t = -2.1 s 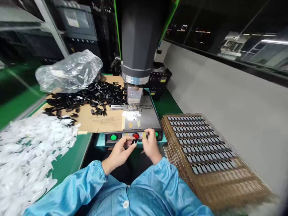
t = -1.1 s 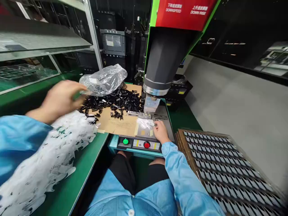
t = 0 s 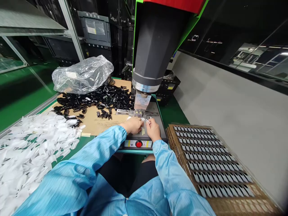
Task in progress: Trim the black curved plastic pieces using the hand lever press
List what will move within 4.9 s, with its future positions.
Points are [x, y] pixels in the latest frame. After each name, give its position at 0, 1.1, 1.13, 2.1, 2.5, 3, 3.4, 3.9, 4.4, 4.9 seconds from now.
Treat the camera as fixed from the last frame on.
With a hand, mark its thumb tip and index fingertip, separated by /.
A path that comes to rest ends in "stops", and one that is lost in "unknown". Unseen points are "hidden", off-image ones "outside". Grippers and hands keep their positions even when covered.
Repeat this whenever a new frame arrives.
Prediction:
black curved plastic piece: hidden hidden hidden hidden [107, 115] [108, 115] [112, 116] [114, 116] [116, 116] [137, 112]
black curved plastic piece: hidden hidden hidden hidden hidden [113, 115] [117, 119] [117, 118] [131, 115] [140, 112]
thin white plastic piece: [143, 120] [136, 115] [136, 114] [137, 113] hidden hidden hidden hidden hidden hidden
thin white plastic piece: [148, 121] [148, 119] [146, 117] [141, 112] hidden hidden hidden hidden hidden hidden
left hand: [141, 128]/[141, 127] [133, 116]/[136, 116] [133, 114]/[136, 114] [135, 122]/[138, 117] [108, 116]/[107, 113] [109, 115]/[108, 114] [111, 116]/[112, 116] [113, 118]/[115, 116] [116, 118]/[118, 116] [137, 113]/[138, 112]
right hand: [147, 122]/[147, 123] [148, 120]/[146, 118] [148, 120]/[145, 117] [141, 118]/[140, 111] [121, 119]/[122, 112] [114, 117]/[113, 114] [123, 117]/[119, 115] [117, 120]/[118, 117] [133, 118]/[132, 114] [142, 114]/[141, 111]

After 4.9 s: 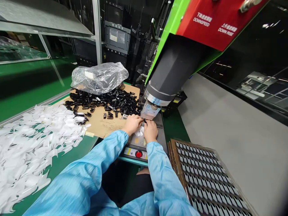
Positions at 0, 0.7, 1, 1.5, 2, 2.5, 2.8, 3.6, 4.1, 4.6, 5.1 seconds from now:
black curved plastic piece: [142, 121] [143, 120] [143, 120] hidden hidden [141, 121] [142, 118] [136, 156] [135, 158] stops
black curved plastic piece: [145, 121] [146, 121] [146, 121] hidden hidden [149, 124] [149, 122] [141, 156] [140, 159] [145, 161] [143, 163]
left hand: [142, 122]/[143, 121] [117, 147]/[125, 131] [115, 147]/[123, 131] [115, 148]/[124, 131] [124, 142]/[124, 131] [143, 124]/[143, 113] [146, 122]/[145, 117] [137, 161]/[136, 154] [137, 163]/[137, 156] [135, 156]/[137, 153] [135, 157]/[138, 157]
right hand: [146, 124]/[146, 120] [160, 155]/[160, 145] [162, 159]/[159, 147] [161, 157]/[159, 146] [159, 149]/[159, 142] [146, 125]/[151, 119] [145, 120]/[148, 120] [139, 159]/[141, 153] [139, 161]/[141, 155] [146, 160]/[145, 153] [144, 163]/[144, 154]

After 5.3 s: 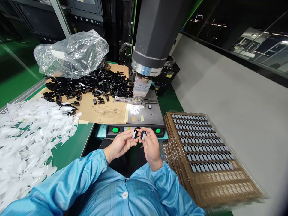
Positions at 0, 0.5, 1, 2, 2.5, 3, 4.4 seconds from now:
black curved plastic piece: [135, 134] [135, 140] [190, 152] hidden hidden hidden hidden
black curved plastic piece: [144, 135] [139, 143] [194, 154] hidden hidden hidden hidden
left hand: [135, 133]/[138, 132] [136, 139]/[135, 137] [136, 146]/[135, 144] [131, 158]/[130, 156] unknown
right hand: [144, 136]/[143, 129] [134, 146]/[138, 137] [188, 151]/[189, 146] [233, 167]/[241, 169] [232, 165]/[239, 166] unknown

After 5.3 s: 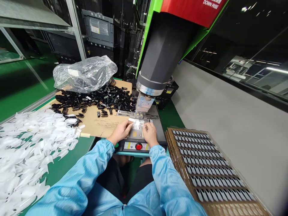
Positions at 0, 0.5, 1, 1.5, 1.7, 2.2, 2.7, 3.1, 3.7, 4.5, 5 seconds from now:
black curved plastic piece: hidden hidden hidden hidden hidden hidden hidden [108, 116] [117, 122] [117, 126] [117, 125]
black curved plastic piece: hidden hidden hidden hidden hidden hidden hidden hidden [124, 127] [141, 114] [141, 114]
thin white plastic piece: [132, 120] [136, 117] [139, 115] hidden hidden hidden hidden hidden hidden hidden hidden
thin white plastic piece: [143, 124] [147, 126] [148, 127] [149, 124] [147, 120] [142, 114] hidden hidden hidden hidden hidden
left hand: [133, 124]/[133, 125] [136, 119]/[137, 119] [139, 118]/[139, 117] [137, 122]/[137, 117] [127, 123]/[126, 118] [123, 124]/[121, 120] [116, 119]/[114, 117] [110, 117]/[108, 115] [117, 124]/[119, 121] [119, 130]/[118, 127] [115, 127]/[116, 125]
right hand: [144, 127]/[143, 127] [147, 128]/[147, 127] [146, 128]/[148, 128] [150, 126]/[147, 124] [149, 123]/[147, 120] [143, 118]/[141, 114] [142, 121]/[141, 113] [142, 122]/[141, 114] [126, 130]/[123, 126] [142, 118]/[142, 113] [142, 120]/[142, 112]

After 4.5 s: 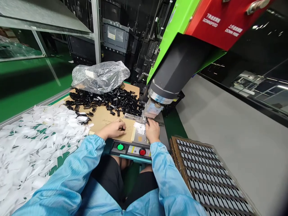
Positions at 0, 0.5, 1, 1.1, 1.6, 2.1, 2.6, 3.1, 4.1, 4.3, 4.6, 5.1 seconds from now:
black curved plastic piece: [122, 129] [123, 127] [133, 120] [139, 119] [144, 119] [145, 119] [145, 119] [145, 119] [145, 119] [145, 119] [144, 118] [145, 131]
black curved plastic piece: [147, 120] [147, 119] [147, 119] [147, 119] [147, 120] [148, 120] [148, 120] [148, 120] [148, 120] [148, 120] [149, 120] [150, 133]
left hand: [124, 133]/[124, 130] [120, 129]/[122, 128] [133, 123]/[133, 121] [138, 121]/[138, 120] [145, 122]/[145, 120] [121, 147]/[128, 131] [121, 147]/[127, 132] [124, 146]/[127, 132] [125, 144]/[127, 132] [135, 129]/[136, 122] [145, 122]/[146, 118] [146, 134]/[145, 129]
right hand: [148, 124]/[148, 119] [148, 126]/[148, 118] [148, 127]/[147, 118] [148, 127]/[147, 118] [147, 127]/[147, 119] [162, 150]/[164, 140] [165, 152]/[164, 144] [153, 135]/[153, 135] [152, 135]/[150, 133] [151, 127]/[152, 123] [146, 120]/[149, 118] [148, 134]/[149, 129]

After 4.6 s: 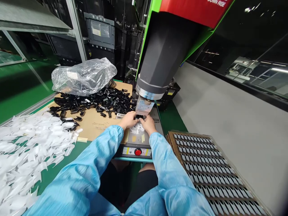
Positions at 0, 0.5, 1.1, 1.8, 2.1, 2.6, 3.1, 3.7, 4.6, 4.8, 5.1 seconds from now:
black curved plastic piece: [137, 116] [138, 130] [138, 149] [136, 152] [135, 152] [135, 153] [135, 154] [135, 155] [139, 159] stops
black curved plastic piece: [143, 117] [143, 131] [143, 149] [145, 153] [144, 154] [144, 155] [145, 157] [146, 159] [149, 163] stops
left hand: [139, 120]/[140, 115] [140, 133]/[138, 128] [139, 155]/[138, 148] [137, 153]/[136, 149] [134, 150]/[138, 147] [134, 152]/[140, 147] [134, 153]/[140, 148] [134, 154]/[140, 149] [140, 163]/[141, 155] stops
right hand: [140, 118]/[143, 116] [142, 132]/[143, 128] [142, 153]/[143, 145] [144, 154]/[146, 147] [146, 153]/[147, 146] [146, 155]/[146, 148] [146, 156]/[146, 149] [144, 162]/[147, 152] [143, 158]/[143, 158] stops

